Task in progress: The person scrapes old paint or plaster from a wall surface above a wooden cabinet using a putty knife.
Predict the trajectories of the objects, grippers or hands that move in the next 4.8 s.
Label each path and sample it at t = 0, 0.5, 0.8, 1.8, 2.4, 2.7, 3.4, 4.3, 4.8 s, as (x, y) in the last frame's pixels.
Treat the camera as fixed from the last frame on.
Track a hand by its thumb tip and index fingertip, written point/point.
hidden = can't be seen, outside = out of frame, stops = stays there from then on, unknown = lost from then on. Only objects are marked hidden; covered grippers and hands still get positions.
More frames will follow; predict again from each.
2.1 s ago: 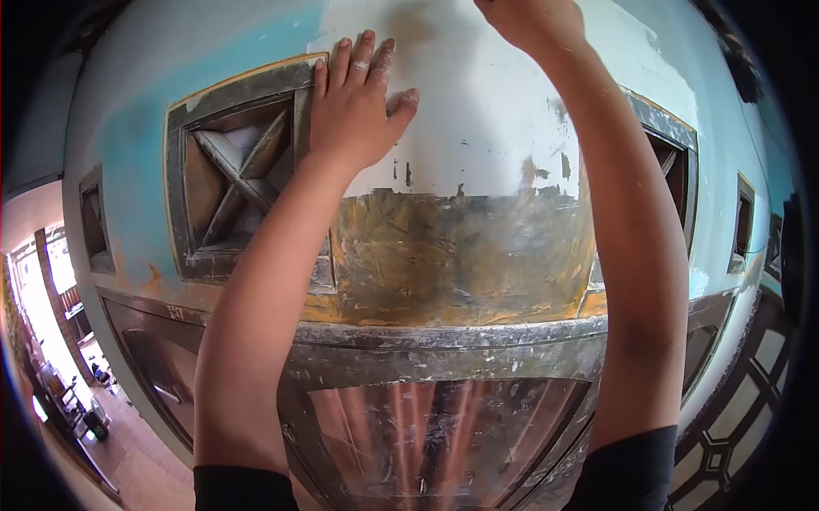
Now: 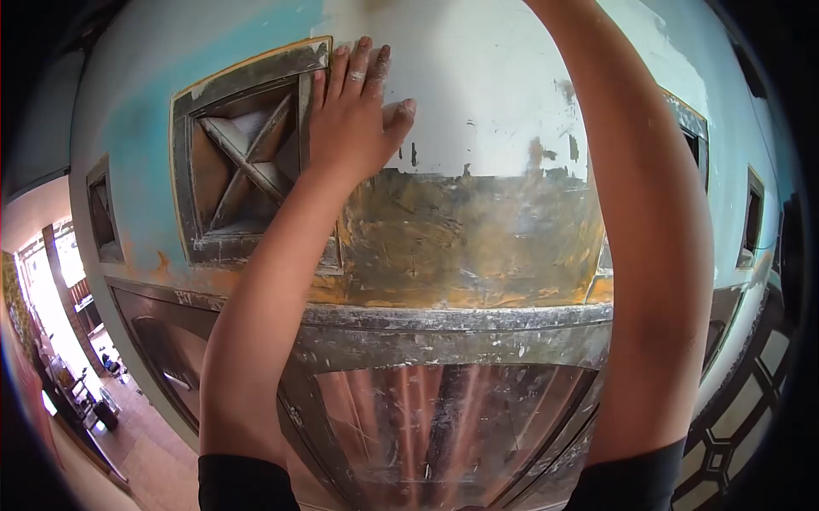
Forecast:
putty knife with yellow handle: hidden (545, 11) (539, 12) hidden hidden hidden hidden hidden (607, 38)
right hand: outside (543, 25)/(553, 7) (534, 17)/(548, 2) outside outside outside outside (584, 8)/(593, 4) (606, 44)/(610, 36)

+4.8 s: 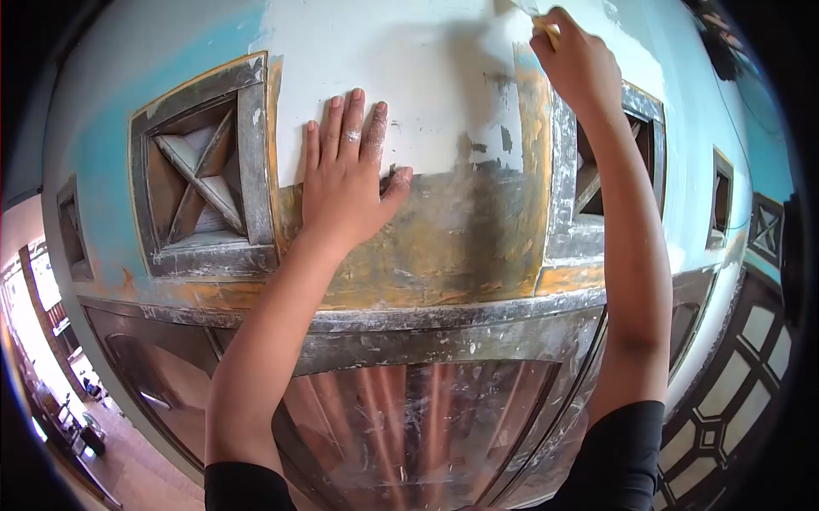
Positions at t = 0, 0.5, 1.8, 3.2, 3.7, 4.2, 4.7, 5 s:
putty knife with yellow handle: (540, 24) (568, 23) (563, 54) (546, 26) (508, 8) outside outside (352, 36)
right hand: (538, 31)/(545, 23) (567, 26)/(576, 20) (562, 65)/(573, 60) (544, 34)/(554, 24) (507, 18)/(514, 11) outside (423, 3)/outside (356, 58)/(369, 47)

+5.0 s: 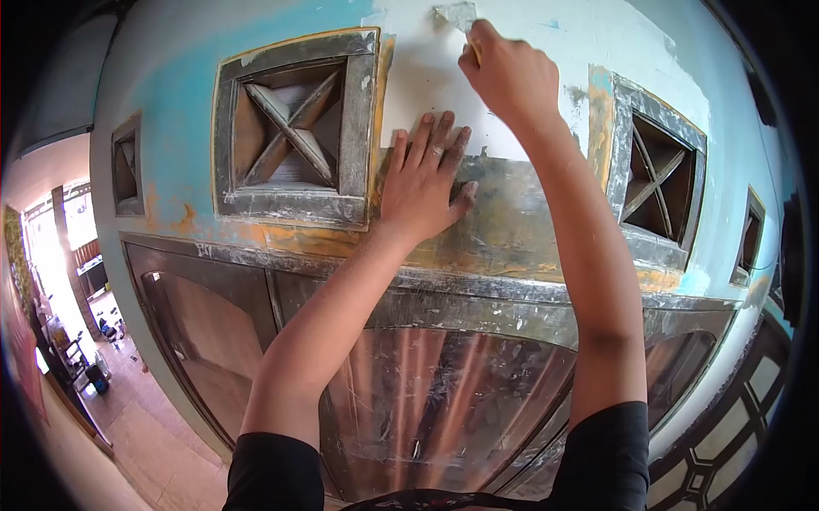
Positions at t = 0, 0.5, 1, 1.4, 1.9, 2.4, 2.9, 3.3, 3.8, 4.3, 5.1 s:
putty knife with yellow handle: (467, 33) (434, 23) (402, 15) (420, 36) (443, 65) (428, 44) (414, 26) (461, 37) (522, 59) (499, 94) (460, 156)
left hand: (468, 185)/(464, 128) (466, 192)/(462, 136) (445, 231)/(445, 173) (442, 235)/(444, 177) (437, 239)/(437, 182) (435, 240)/(435, 183) (434, 241)/(433, 185) (428, 244)/(429, 188) (448, 180)/(442, 122) (445, 179)/(438, 122) (463, 193)/(446, 145)
right hand: (469, 53)/(479, 46) outside (417, 27)/(431, 21) outside (450, 88)/(458, 74) (406, 31)/(419, 22) (409, 36)/(416, 20) outside (519, 80)/(529, 65) outside (476, 189)/(488, 165)

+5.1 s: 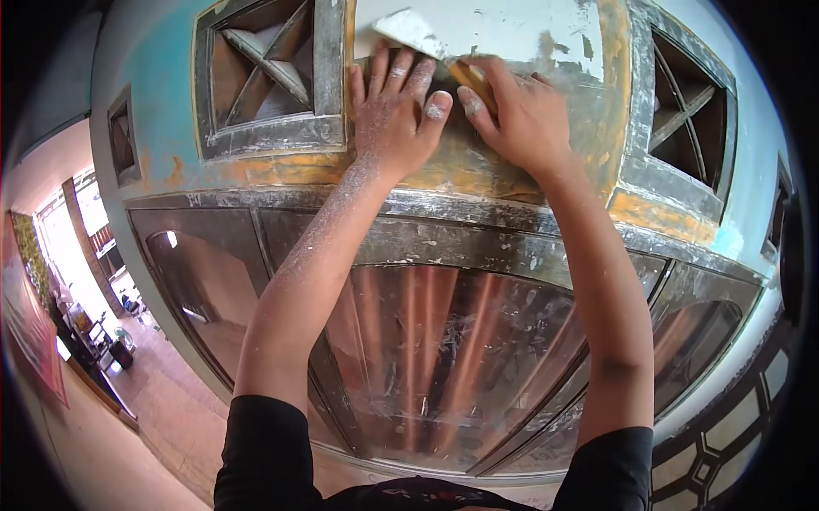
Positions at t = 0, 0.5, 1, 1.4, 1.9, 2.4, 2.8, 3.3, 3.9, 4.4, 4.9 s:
putty knife with yellow handle: (442, 54) (407, 69) (381, 127) (372, 99) (370, 88) (373, 91) (372, 87) (375, 89) (375, 92) (402, 88) (405, 83)
left hand: (450, 97)/(428, 49) (424, 80)/(434, 67) (389, 168)/(380, 113) (375, 128)/(369, 81) (378, 120)/(373, 76) (379, 117)/(373, 83) (379, 110)/(372, 80) (380, 121)/(373, 86) (378, 121)/(373, 79) (407, 123)/(403, 78) (408, 115)/(403, 71)
right hand: (465, 90)/(477, 63) (442, 140)/(448, 104) (528, 74)/(535, 37) (530, 99)/(541, 58) (529, 103)/(541, 62) (529, 106)/(542, 65) (530, 108)/(541, 68) (531, 113)/(544, 74) (533, 114)/(546, 76) (558, 95)/(567, 60) (554, 106)/(566, 69)

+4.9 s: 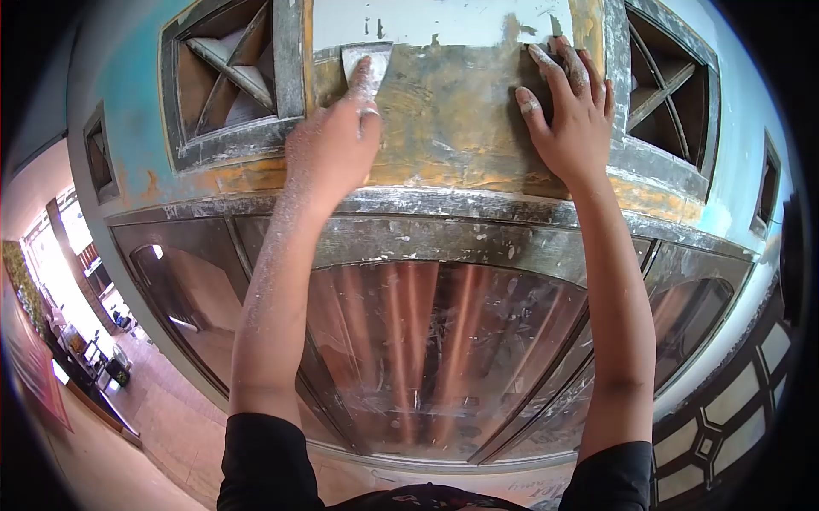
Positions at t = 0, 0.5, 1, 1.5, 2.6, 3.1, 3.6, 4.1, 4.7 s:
putty knife with yellow handle: (365, 78) (370, 85) (386, 90) (395, 82) (411, 85) (501, 155) (527, 125) (574, 97) (568, 89)
left hand: (369, 111)/(363, 66) (376, 122)/(369, 76) (391, 127)/(383, 75) (400, 114)/(396, 68) (423, 115)/(410, 63) (506, 184)/(482, 98) (517, 185)/(518, 84) (372, 77)/(362, 29) (371, 80)/(362, 31)

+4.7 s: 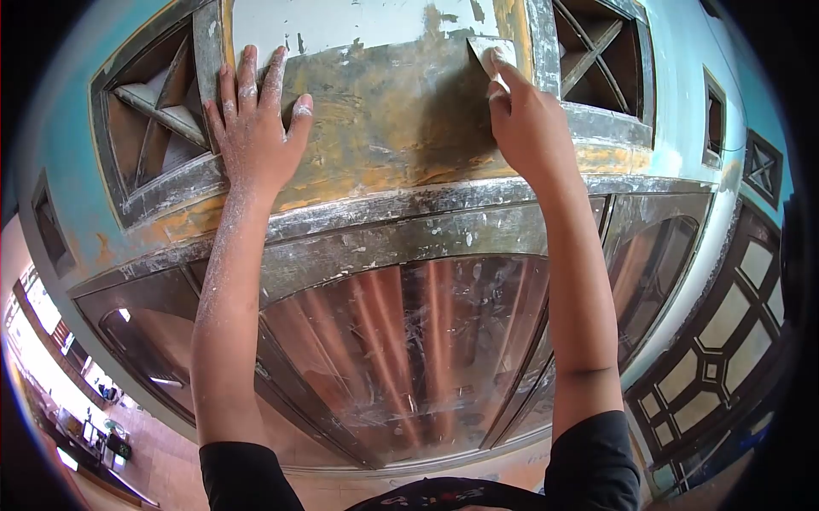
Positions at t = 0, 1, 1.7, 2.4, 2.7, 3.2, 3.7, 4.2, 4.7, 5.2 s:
putty knife with yellow handle: (496, 68) (493, 60) (465, 73) (404, 77) (400, 74) (398, 74) (441, 147) (499, 182) (496, 165) (495, 179)
right hand: (498, 89)/(492, 65) (496, 81)/(487, 58) (470, 98)/(460, 74) (407, 102)/(408, 83) (400, 96)/(400, 75) (402, 105)/(398, 78) (447, 192)/(439, 139) (499, 221)/(501, 180) (500, 216)/(495, 171) (496, 223)/(494, 179)

